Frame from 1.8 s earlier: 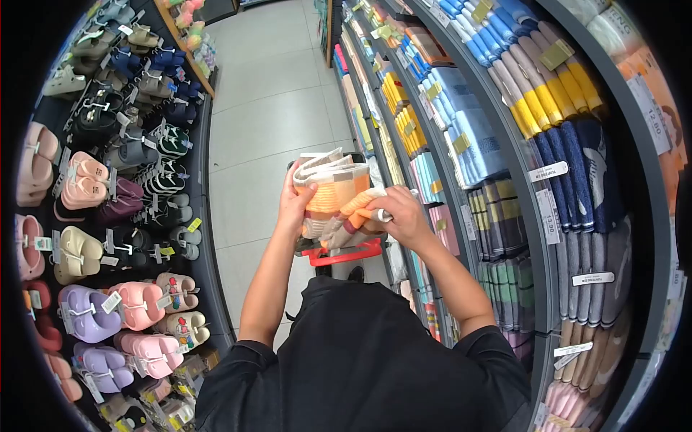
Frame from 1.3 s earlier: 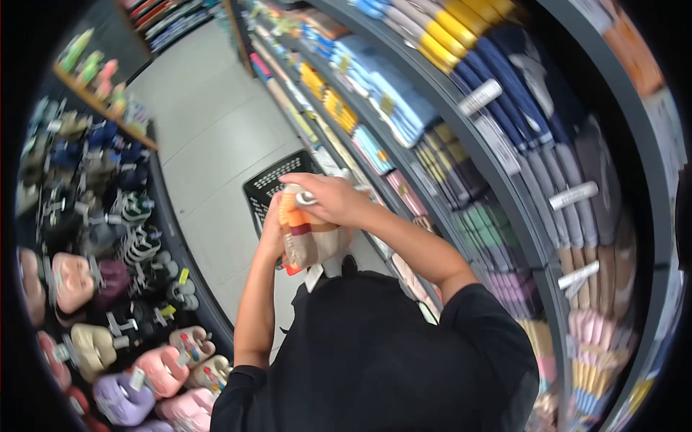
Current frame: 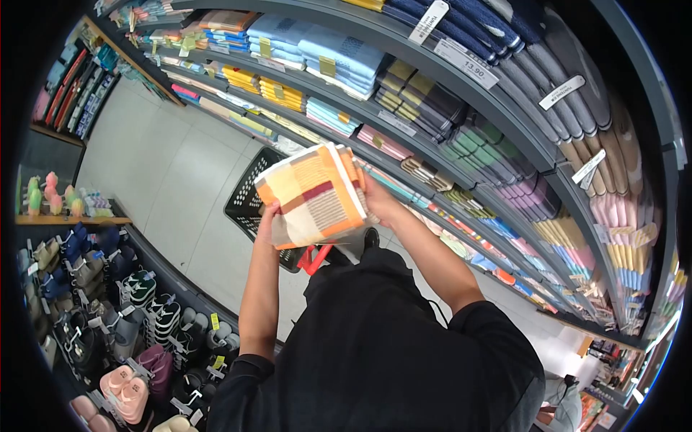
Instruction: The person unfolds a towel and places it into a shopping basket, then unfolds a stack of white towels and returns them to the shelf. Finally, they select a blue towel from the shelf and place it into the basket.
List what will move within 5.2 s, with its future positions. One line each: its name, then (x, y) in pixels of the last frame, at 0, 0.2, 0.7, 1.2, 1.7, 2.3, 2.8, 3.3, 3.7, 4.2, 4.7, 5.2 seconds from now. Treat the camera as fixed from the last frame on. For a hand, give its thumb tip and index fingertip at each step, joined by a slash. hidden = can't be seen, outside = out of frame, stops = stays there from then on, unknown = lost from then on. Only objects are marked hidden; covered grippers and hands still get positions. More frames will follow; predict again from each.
orange plaid towel: (310, 197) (328, 205) (379, 212) (401, 185) (439, 209) (430, 221) (420, 220) (416, 207) (401, 201) (405, 212) (396, 208) (391, 200)
orange plaid towel: (358, 189) (379, 198) (424, 212) (441, 222) (452, 219) (465, 216) (457, 220) (444, 196) (444, 197) (447, 195) (425, 195) (431, 194)
left hand: (277, 201)/(292, 191) (295, 203)/(304, 194) (356, 204)/(357, 193) (376, 188)/(381, 175) (425, 193)/(425, 189) (411, 205)/(414, 207) (412, 210)/(406, 200) (431, 213)/(420, 197) (406, 212)/(403, 200) (410, 215)/(407, 200) (401, 213)/(397, 197) (394, 210)/(390, 194)
right hand: (346, 190)/(343, 174) (357, 182)/(348, 177) (397, 201)/(387, 198) (456, 217)/(450, 212) unknown

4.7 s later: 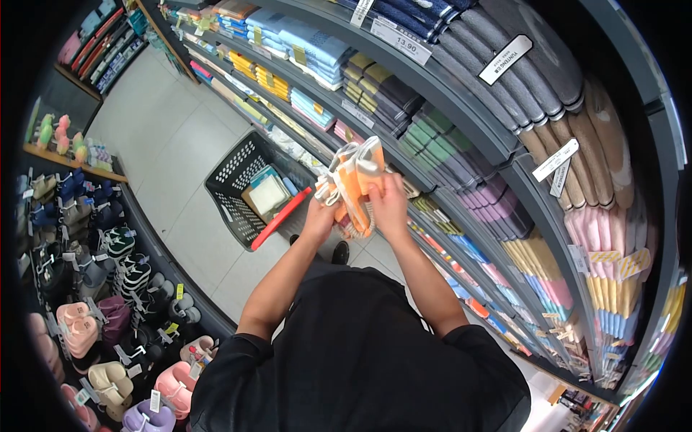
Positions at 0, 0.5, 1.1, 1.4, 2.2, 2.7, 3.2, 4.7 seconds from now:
orange plaid towel: (337, 192) (333, 183) (335, 182) (336, 174) (334, 169) (333, 177) (337, 160) (348, 188)
orange plaid towel: (365, 181) (370, 179) (369, 181) (366, 168) (362, 162) (365, 175) (371, 161) (383, 196)
left hand: (341, 199)/(341, 182) (333, 193)/(334, 178) (334, 191)/(335, 176) (343, 189)/(342, 175) (346, 185)/(337, 174) (325, 171)/(328, 163) (334, 171)/(334, 157) (349, 183)/(349, 181)
right hand: (371, 186)/(375, 175) (370, 182)/(370, 170) (371, 184)/(372, 176) (361, 188)/(363, 179) (354, 181)/(358, 170) (367, 175)/(370, 161) (351, 189)/(353, 169) (380, 194)/(377, 181)

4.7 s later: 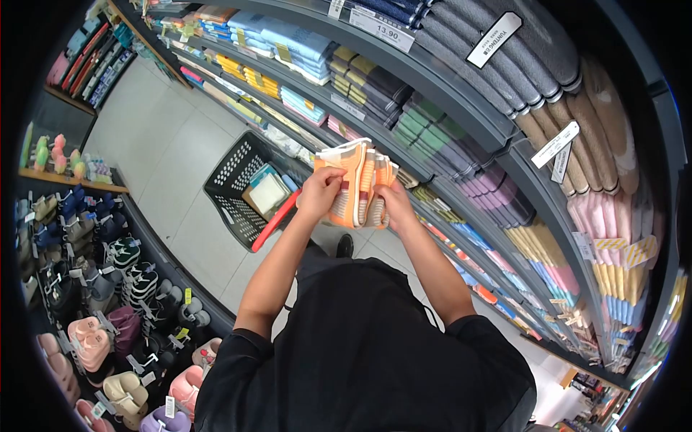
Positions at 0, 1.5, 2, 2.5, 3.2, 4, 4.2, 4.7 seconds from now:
orange plaid towel: (343, 184) (377, 184) (342, 230) (336, 237) (343, 234) (356, 209) (345, 211) (319, 224)
orange plaid towel: (377, 190) (430, 208) (397, 175) (396, 168) (389, 164) (396, 167) stops
left hand: (343, 179)/(344, 176) (360, 177)/(359, 170) (322, 227)/(332, 223) (324, 233)/(333, 227) (327, 232)/(339, 221) (338, 203)/(340, 192) (326, 200)/(335, 200) (313, 209)/(324, 209)
right hand: (375, 187)/(372, 174) (430, 181)/(419, 178) (426, 151)/(414, 149) (408, 143)/(408, 143) (390, 150)/(400, 144) (377, 207)/(373, 201) (399, 188)/(389, 192) (419, 173)/(411, 170)

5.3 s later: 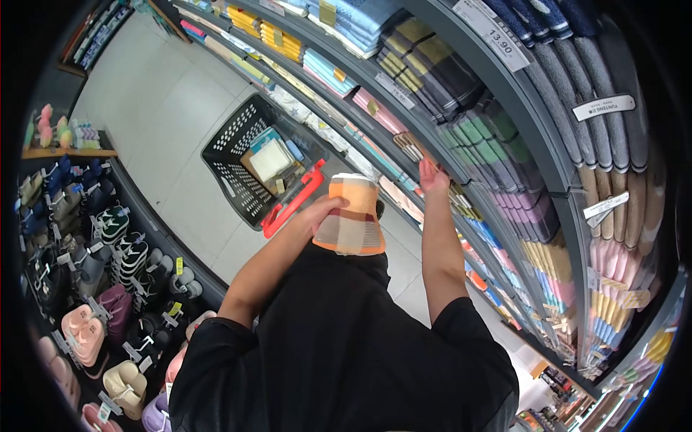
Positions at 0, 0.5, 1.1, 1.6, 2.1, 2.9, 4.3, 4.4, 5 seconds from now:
orange plaid towel: (350, 216) (363, 197) (378, 180) (386, 184) (368, 180) (377, 191) (382, 186) (383, 189) (370, 185)
left hand: (348, 203)/(356, 197) (350, 183)/(354, 172) (380, 179)/(374, 161) (364, 170)/(370, 161) (361, 169)/(360, 154) (379, 188)/(379, 170) (376, 193)/(387, 181) (371, 181)/(381, 167) (360, 160)/(351, 153)
right hand: (446, 158)/(435, 155) (402, 190)/(388, 185) (374, 199)/(385, 173) (413, 187)/(400, 177) (389, 193)/(381, 179) (400, 180)/(391, 175) (391, 180)/(392, 178) (393, 179)/(395, 179) (388, 185)/(397, 181)

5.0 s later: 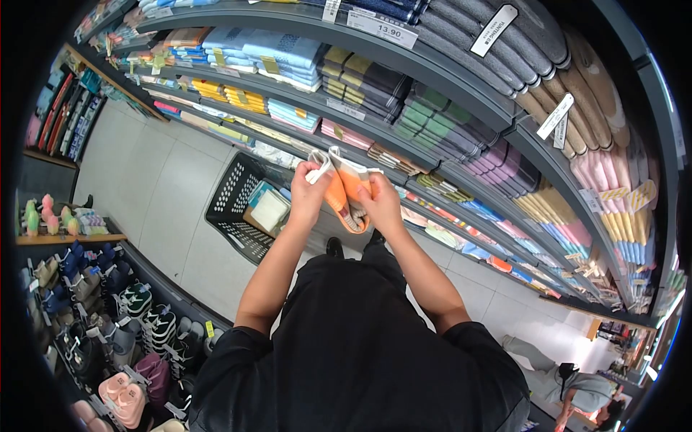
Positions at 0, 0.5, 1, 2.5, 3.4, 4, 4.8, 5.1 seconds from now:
orange plaid towel: (345, 191) (336, 183) (344, 184) (373, 184) (366, 185) (356, 220) (358, 207) (357, 184)
left hand: (330, 173)/(321, 170) (269, 163)/(269, 157) (297, 177)/(296, 160) (309, 159)/(310, 151) (300, 166)/(302, 164) (309, 204)/(300, 192) (326, 193)/(322, 168) (357, 191)/(352, 159)
right hand: (360, 186)/(366, 181) (398, 187)/(398, 181) (411, 185)/(406, 179) (437, 190)/(434, 181) (436, 193)/(433, 187) (406, 224)/(407, 222) (404, 202)/(402, 190) (371, 188)/(372, 165)

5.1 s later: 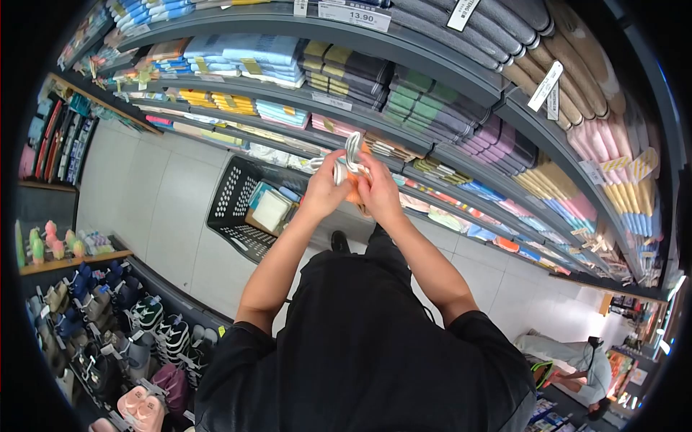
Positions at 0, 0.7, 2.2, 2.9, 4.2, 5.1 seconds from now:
left hand: (349, 181)/(341, 151) (336, 195)/(343, 181) (310, 162)/(329, 159) (331, 186)/(336, 177) (269, 200)/(305, 183) (318, 171)/(325, 142)
right hand: (363, 178)/(362, 154) (357, 191)/(360, 170) (358, 192)/(362, 165) (373, 177)/(383, 154) (392, 172)/(391, 152) (397, 169)/(390, 146)

